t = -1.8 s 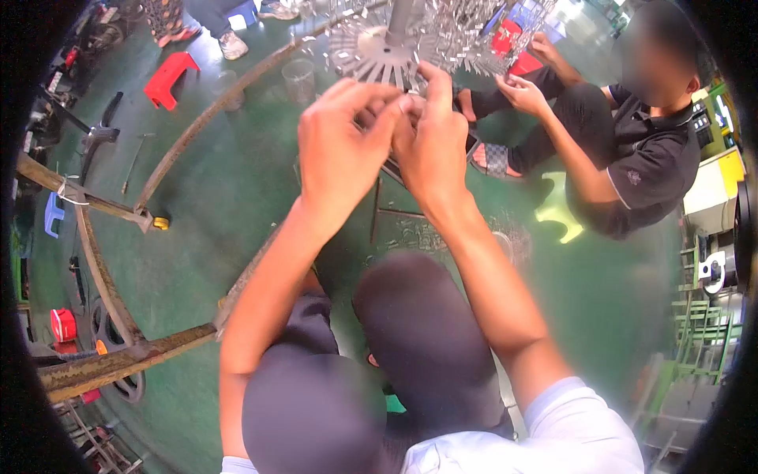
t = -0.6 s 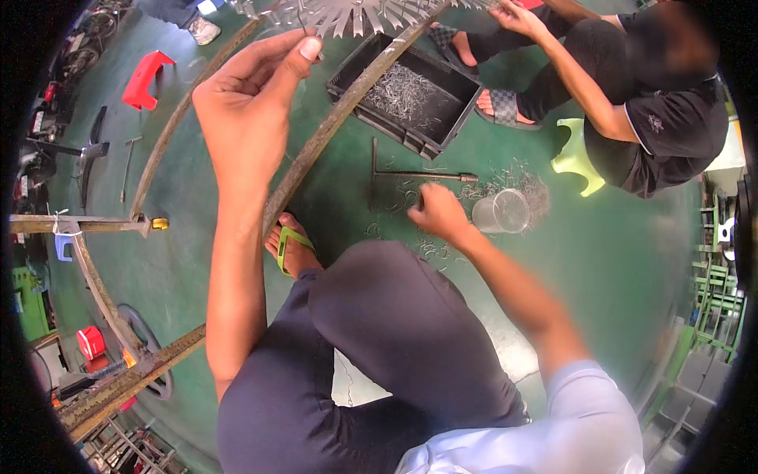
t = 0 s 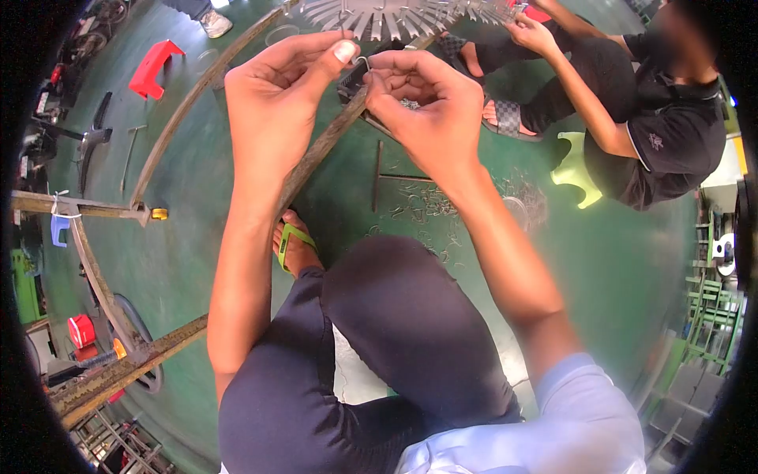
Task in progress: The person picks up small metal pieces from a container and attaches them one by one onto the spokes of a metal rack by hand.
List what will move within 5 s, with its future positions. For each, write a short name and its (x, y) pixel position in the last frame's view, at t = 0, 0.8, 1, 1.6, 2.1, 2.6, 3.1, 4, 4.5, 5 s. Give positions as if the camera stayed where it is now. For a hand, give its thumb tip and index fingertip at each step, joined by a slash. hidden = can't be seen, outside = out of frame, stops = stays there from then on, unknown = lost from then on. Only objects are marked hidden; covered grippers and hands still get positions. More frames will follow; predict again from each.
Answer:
small metal wire hook: (362, 65) (374, 56) (373, 53) (355, 45) (374, 50) hidden hidden hidden hidden hidden
left hand: (346, 50)/(343, 35) (362, 39)/(359, 25) (350, 41)/(346, 28) (356, 53)/(355, 42) (370, 52)/(364, 45) (347, 16)/(363, 26) (363, 31)/(375, 36) (359, 37)/(373, 41) (358, 40)/(378, 49) (347, 36)/(385, 49)
right hand: (368, 86)/(374, 64) (375, 67)/(388, 36) (378, 54)/(399, 19) (358, 37)/(374, 27) (371, 23)/(381, 30) (385, 14)/(395, 22) (395, 39)/(403, 49) (397, 37)/(408, 48) (420, 36)/(428, 46) (414, 41)/(429, 51)

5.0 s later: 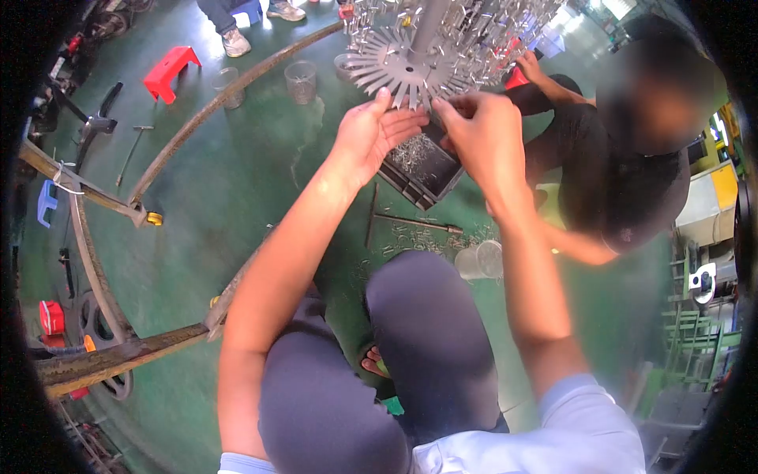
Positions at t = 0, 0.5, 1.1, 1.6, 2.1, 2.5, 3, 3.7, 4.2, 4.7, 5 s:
small metal wire hook: hidden hidden hidden hidden (414, 125) (413, 127) (418, 134) (425, 157) (419, 159) (424, 147) (424, 143)
left hand: (382, 87)/(408, 103) (354, 99)/(363, 111) (410, 109)/(405, 93) (395, 98)/(386, 92) (417, 120)/(410, 118) (414, 130)/(406, 131) (414, 129)/(407, 127) (426, 149)/(429, 137) (420, 145)/(416, 135) (413, 147)/(407, 135) (413, 153)/(414, 140)
right hand: (439, 102)/(447, 111) (384, 91)/(395, 80) (402, 126)/(414, 134) (462, 241)/(468, 242) (428, 141)/(425, 122) (416, 140)/(412, 127) (424, 140)/(421, 136) (434, 164)/(413, 166) (419, 169)/(413, 160) (435, 160)/(437, 155) (438, 159)/(449, 145)

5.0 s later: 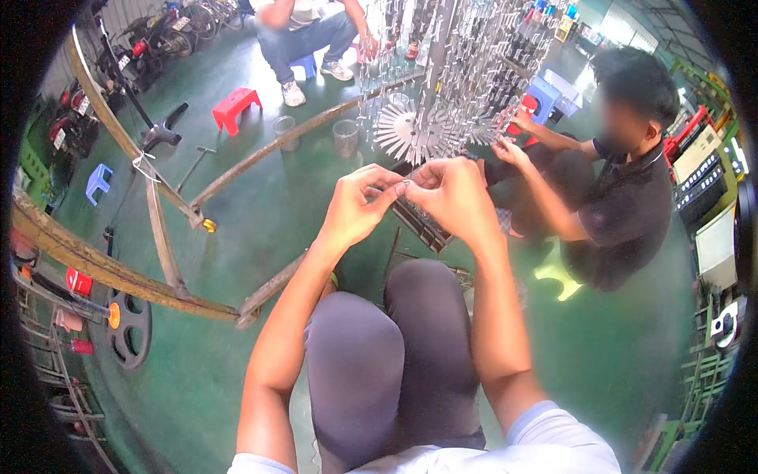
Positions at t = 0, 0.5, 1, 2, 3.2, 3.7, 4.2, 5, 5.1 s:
small metal wire hook: (405, 181) (399, 164) (413, 159) hidden hidden hidden hidden hidden hidden
small metal wire hook: hidden hidden hidden hidden (407, 159) (403, 154) (401, 159) (405, 142) (409, 139)
left hand: (399, 187)/(402, 180) (394, 168)/(397, 165) (410, 158)/(409, 149) (400, 146)/(397, 137) (399, 153)/(399, 144) (395, 152)/(394, 141) (396, 149)/(393, 139) (389, 175)/(387, 174) (377, 225)/(379, 227)
right hand: (409, 189)/(420, 183) (399, 168)/(407, 170) (407, 159)/(417, 167) (435, 340)/(444, 337) (407, 172)/(412, 164) (404, 166)/(409, 161) (402, 166)/(408, 162) (404, 148)/(409, 142) (407, 146)/(412, 140)

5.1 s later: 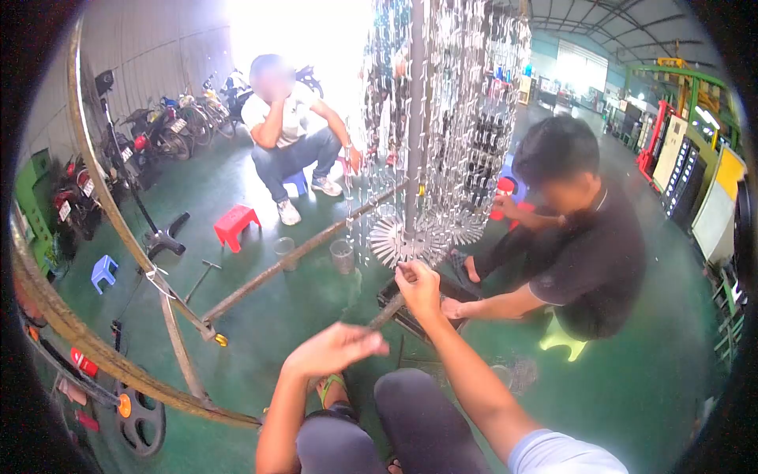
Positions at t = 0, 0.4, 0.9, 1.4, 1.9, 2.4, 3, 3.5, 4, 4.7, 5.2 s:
left hand: (379, 350)/(382, 349) (357, 472)/(333, 443) outside outside outside (288, 426)/(284, 437) (393, 281)/(382, 275) (396, 276)/(397, 272) (399, 271)/(400, 268) (399, 277)/(399, 275) (401, 280)/(400, 278)
right hand: (397, 272)/(401, 266) (395, 274)/(398, 270) (416, 275)/(417, 271) (446, 281)/(447, 276) (428, 287)/(434, 286) (425, 288)/(430, 286) (401, 280)/(409, 279) (399, 278)/(404, 279) (438, 397)/(442, 397) (403, 394)/(408, 390) (396, 401)/(402, 398)

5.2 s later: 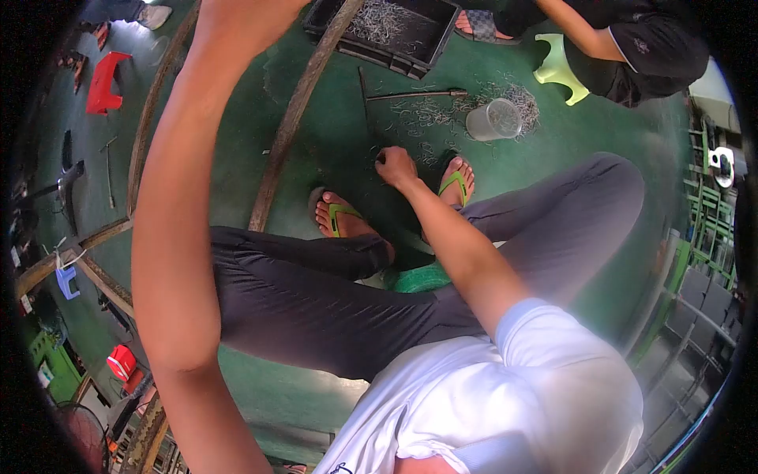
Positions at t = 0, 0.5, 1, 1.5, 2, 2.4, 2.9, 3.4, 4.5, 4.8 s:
small metal wire hook: hidden hidden hidden (384, 64) (361, 41) (324, 9) (333, 6) outside outside outside
right hand: (380, 160)/(385, 152) (412, 145)/(420, 135) (404, 144)/(413, 139) (384, 72)/(390, 72) (358, 15)/outside (339, 17)/(344, 5) (337, 21)/(344, 11) outside outside outside

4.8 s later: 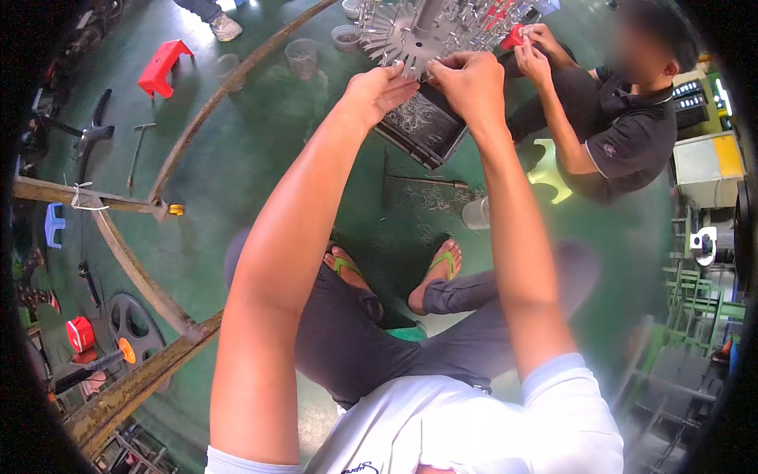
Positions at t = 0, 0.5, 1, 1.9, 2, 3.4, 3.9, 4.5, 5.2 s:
left hand: (400, 63)/(404, 69) (413, 73)/(418, 78) (416, 74)/(421, 79) (414, 74)/(420, 79) (415, 75)/(421, 80) (436, 119)/(420, 117) (403, 85)/(387, 84) (414, 81)/(406, 73) (405, 72)/(400, 62)
right hand: (435, 64)/(439, 68) (447, 76)/(452, 77) (447, 77)/(452, 80) (442, 83)/(441, 83) (433, 84)/(435, 82) (443, 88)/(445, 87) (409, 80)/(409, 89) (404, 88)/(408, 86) (428, 68)/(429, 67)

